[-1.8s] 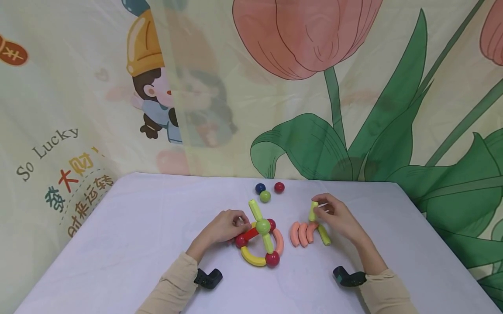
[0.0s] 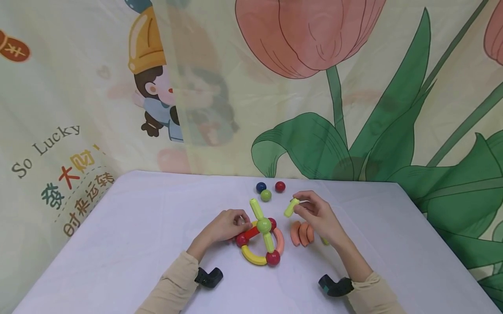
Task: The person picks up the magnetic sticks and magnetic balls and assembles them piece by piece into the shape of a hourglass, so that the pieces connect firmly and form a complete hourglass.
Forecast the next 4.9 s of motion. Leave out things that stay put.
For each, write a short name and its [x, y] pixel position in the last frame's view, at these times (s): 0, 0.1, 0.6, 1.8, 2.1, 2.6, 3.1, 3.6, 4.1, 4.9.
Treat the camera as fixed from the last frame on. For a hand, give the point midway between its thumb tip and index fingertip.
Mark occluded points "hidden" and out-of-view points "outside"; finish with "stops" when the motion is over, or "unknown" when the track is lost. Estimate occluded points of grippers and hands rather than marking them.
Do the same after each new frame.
light green straight magnetic stick: [292, 208] [291, 208] [286, 207] [271, 209] stops
left hand: [249, 227] [249, 227] [248, 227] [249, 227] [248, 224] [261, 224] [272, 228] stops
right hand: [293, 203] [292, 203] [287, 203] [272, 204] [270, 203] [269, 205] [271, 204] [279, 204] [285, 207] [284, 189]

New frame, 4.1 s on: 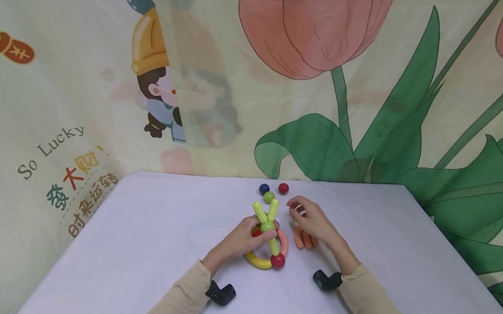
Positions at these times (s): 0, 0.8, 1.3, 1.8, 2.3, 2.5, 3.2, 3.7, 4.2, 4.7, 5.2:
red magnetic ball: [284, 188] [284, 188] [284, 188] [284, 190] [283, 190] [282, 188] [276, 185] [269, 185] [263, 187] [257, 191] [253, 196]
right hand: [288, 209] [287, 190] [283, 187] [282, 190] [281, 188] [279, 187] [273, 184] [268, 184] [261, 186] [255, 189] [252, 195]

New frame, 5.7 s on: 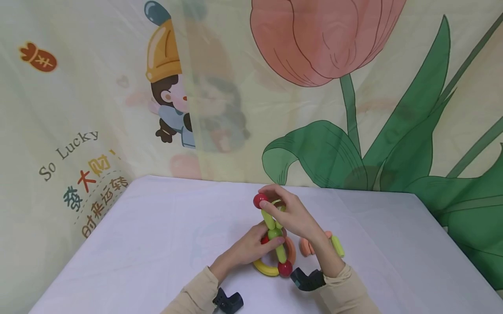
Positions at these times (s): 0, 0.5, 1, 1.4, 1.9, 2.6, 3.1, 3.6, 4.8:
right hand: [259, 199] [271, 190] [277, 190] [278, 195] [277, 201] [274, 207] [276, 207] [275, 205] [281, 198]

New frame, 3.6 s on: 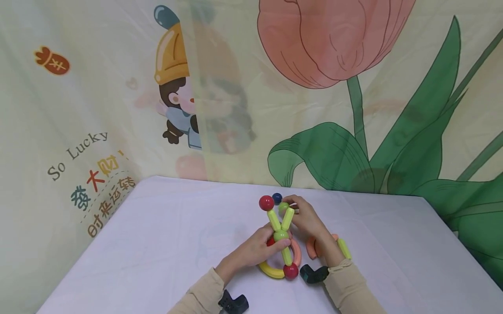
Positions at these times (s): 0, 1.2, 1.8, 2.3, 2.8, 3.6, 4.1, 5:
light green magnetic ball: [284, 208] [289, 202] stops
right hand: [281, 207] [286, 200] [292, 198] stops

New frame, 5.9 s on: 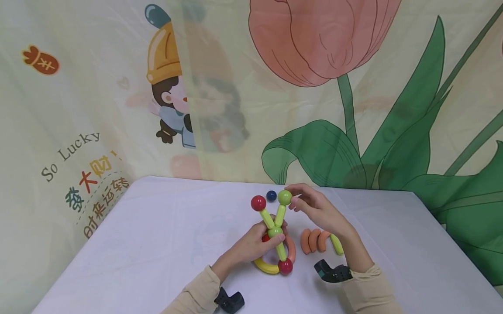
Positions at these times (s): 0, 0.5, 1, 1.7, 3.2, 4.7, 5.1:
pink curved magnetic stick: [304, 242] [304, 242] [304, 242] [304, 241] [298, 218] [294, 192] [292, 188]
right hand: [287, 197] [290, 199] [293, 215] [301, 235] [295, 220] [292, 191] [291, 186]

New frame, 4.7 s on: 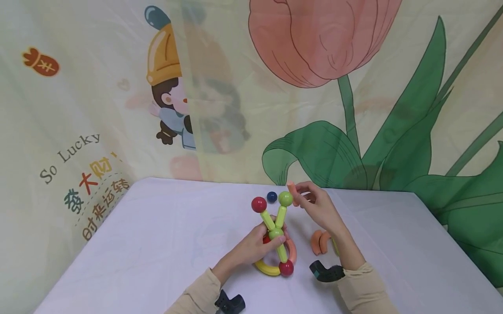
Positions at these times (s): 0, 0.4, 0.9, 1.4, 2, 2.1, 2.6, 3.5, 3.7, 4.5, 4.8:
pink curved magnetic stick: [295, 194] [292, 189] [288, 180] [282, 178] [274, 185] [273, 187] [270, 194] stops
right hand: [292, 192] [291, 187] [287, 181] [280, 179] [271, 185] [270, 187] [268, 193] [273, 191] [281, 188] [307, 212] [316, 218]

